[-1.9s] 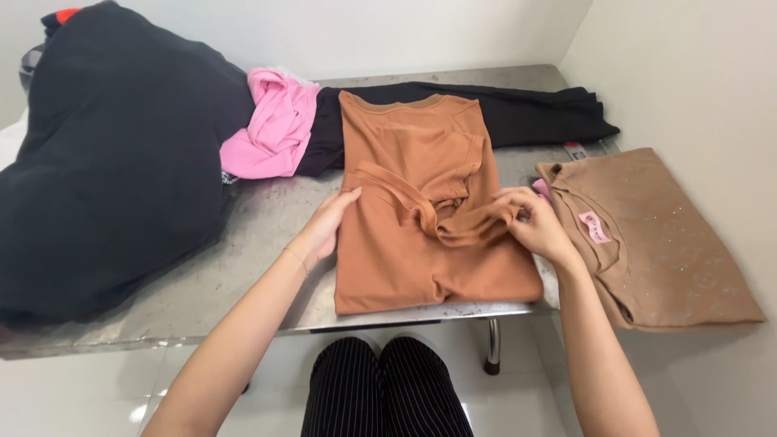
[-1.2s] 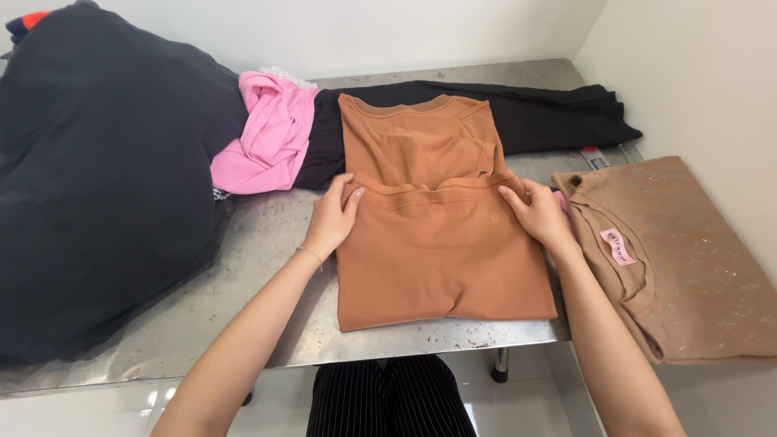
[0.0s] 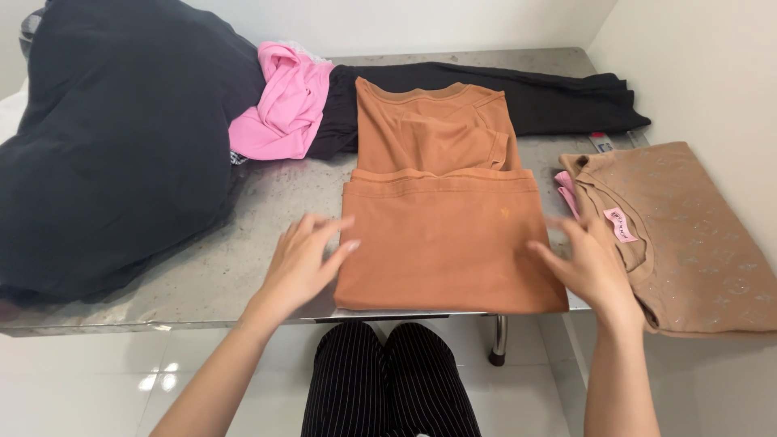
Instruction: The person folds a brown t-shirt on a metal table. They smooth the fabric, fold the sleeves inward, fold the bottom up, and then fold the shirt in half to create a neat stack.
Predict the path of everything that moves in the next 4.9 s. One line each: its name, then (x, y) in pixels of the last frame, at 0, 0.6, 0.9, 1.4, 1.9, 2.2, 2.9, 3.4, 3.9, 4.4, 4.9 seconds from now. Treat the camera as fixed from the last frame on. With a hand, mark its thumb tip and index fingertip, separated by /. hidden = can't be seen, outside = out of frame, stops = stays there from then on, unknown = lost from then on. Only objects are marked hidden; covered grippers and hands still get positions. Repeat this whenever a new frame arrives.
rust-brown t-shirt: (443, 204) (443, 204) (443, 207) (441, 202) (437, 189) (436, 178) (438, 178) (434, 178) (430, 176) (430, 187) (435, 203)
left hand: (350, 246)/(351, 222) (369, 178)/(357, 168) (373, 121)/(348, 110) (360, 90)/(356, 80) (371, 106)/(358, 94) (371, 102)/(360, 101) (360, 110)/(366, 106) (361, 125)/(371, 117) (366, 117)/(348, 82) (349, 145)/(365, 121) (481, 100)/(482, 95)
right hand: (531, 247)/(543, 222) (507, 176)/(530, 161) (504, 122)/(523, 129) (504, 107)/(511, 106) (372, 97)/(380, 94) (359, 81)/(368, 84) (354, 79)/(363, 78) (411, 126)/(424, 117) (453, 134)/(470, 137) (459, 118)/(476, 122) (503, 119)/(505, 121)

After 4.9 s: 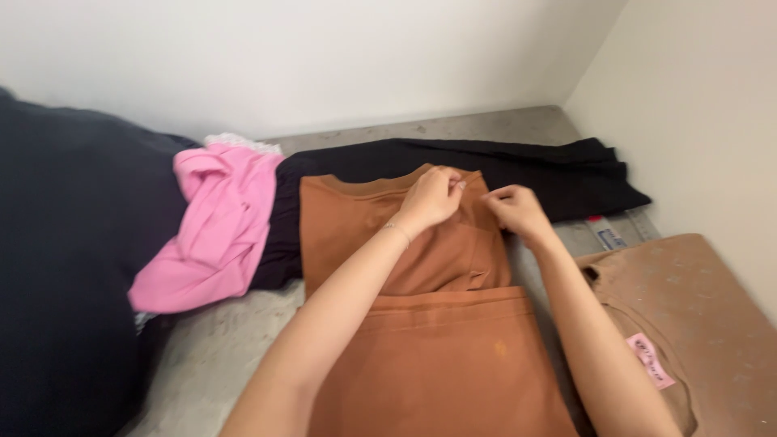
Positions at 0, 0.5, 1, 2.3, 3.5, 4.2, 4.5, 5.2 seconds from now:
rust-brown t-shirt: (419, 310) (412, 307) (407, 302) (422, 306) (427, 427) (425, 431) (425, 426) (430, 404)
left hand: (461, 189)/(461, 181) (456, 192)/(444, 192) (466, 184)/(447, 178) (412, 183)/(399, 179) (273, 385)/(259, 389) outside outside (401, 389)/(381, 322)
right hand: (487, 200)/(488, 199) (466, 189)/(458, 169) (472, 201)/(489, 201) (498, 237)/(513, 228) (612, 357)/(604, 339) outside outside (420, 397)/(412, 340)

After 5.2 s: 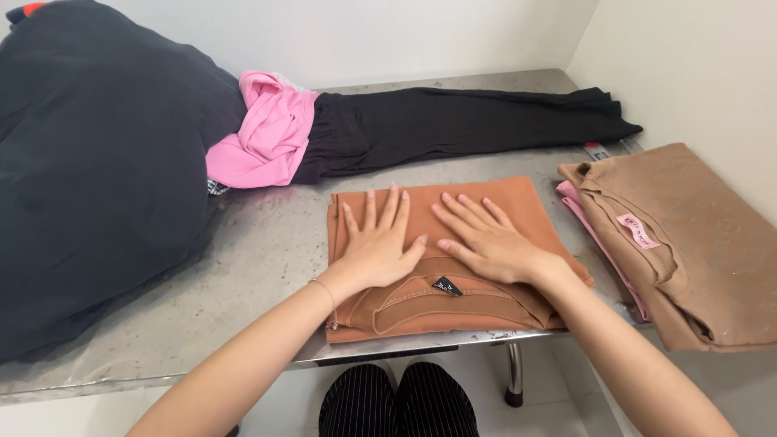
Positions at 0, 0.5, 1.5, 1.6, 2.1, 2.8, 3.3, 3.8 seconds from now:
rust-brown t-shirt: (447, 260) (447, 259) (443, 260) (445, 260) (444, 259) (450, 264) (662, 217) (691, 257)
left hand: (423, 243)/(406, 197) (362, 221)/(335, 202) (444, 250)/(443, 210) (447, 264)/(444, 220) (363, 214)/(325, 191) (375, 226)/(355, 204) (604, 110)/(611, 89) (657, 158)/(652, 129)
right hand: (439, 243)/(432, 212) (532, 223)/(544, 210) (455, 237)/(445, 201) (444, 247)/(439, 215) (501, 215)/(527, 188) (525, 242)/(526, 228) outside (773, 328)/outside

